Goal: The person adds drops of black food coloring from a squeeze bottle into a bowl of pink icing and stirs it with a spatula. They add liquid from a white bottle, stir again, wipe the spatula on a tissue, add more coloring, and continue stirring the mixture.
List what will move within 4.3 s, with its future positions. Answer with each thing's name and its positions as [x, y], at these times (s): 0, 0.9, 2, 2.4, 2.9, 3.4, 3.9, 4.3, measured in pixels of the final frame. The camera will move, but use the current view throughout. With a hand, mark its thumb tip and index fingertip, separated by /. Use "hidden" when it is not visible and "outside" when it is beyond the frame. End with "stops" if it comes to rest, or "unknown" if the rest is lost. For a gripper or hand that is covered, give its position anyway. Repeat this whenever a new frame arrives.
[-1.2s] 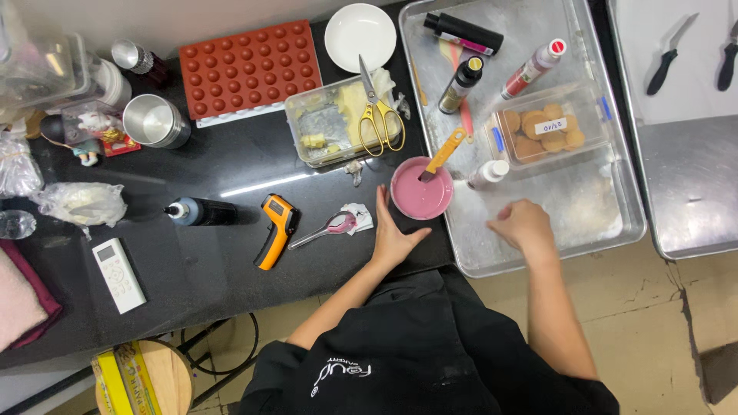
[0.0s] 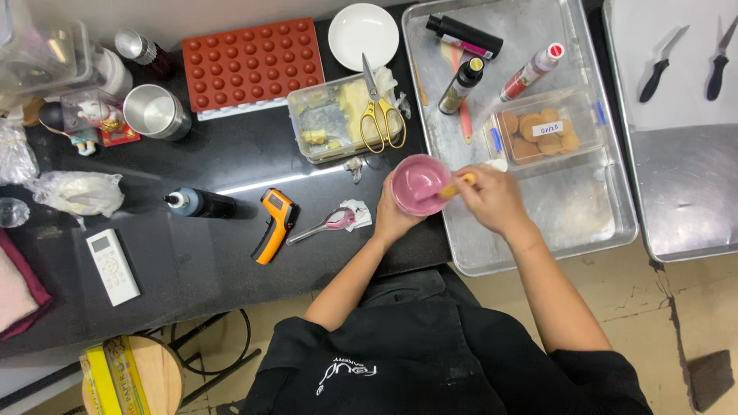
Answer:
yellow-handled spatula: [452, 189] [445, 181] [443, 174] [448, 176] [433, 178] [440, 190] stops
right hand: [453, 181]/[452, 178] [442, 179]/[442, 178] [439, 175]/[444, 173] [442, 173]/[442, 173] [435, 185]/[431, 181] [436, 188]/[436, 183] [437, 183]/[436, 182] [432, 190]/[434, 185]

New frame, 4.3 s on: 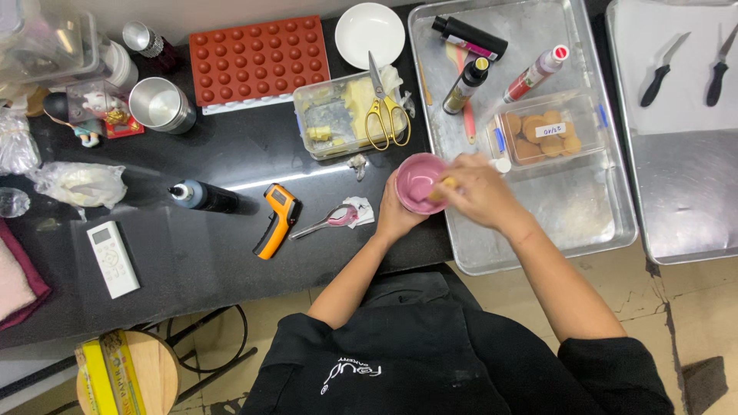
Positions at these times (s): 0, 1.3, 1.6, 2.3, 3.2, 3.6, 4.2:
yellow-handled spatula: [442, 189] [439, 177] [478, 181] [505, 192] [490, 217] [467, 219] [502, 240]
right hand: [434, 188]/[436, 184] [444, 182]/[439, 177] [510, 172]/[504, 172] [563, 187]/[547, 190] [540, 230]/[526, 219] [493, 231]/[490, 220] [534, 262]/[529, 248]

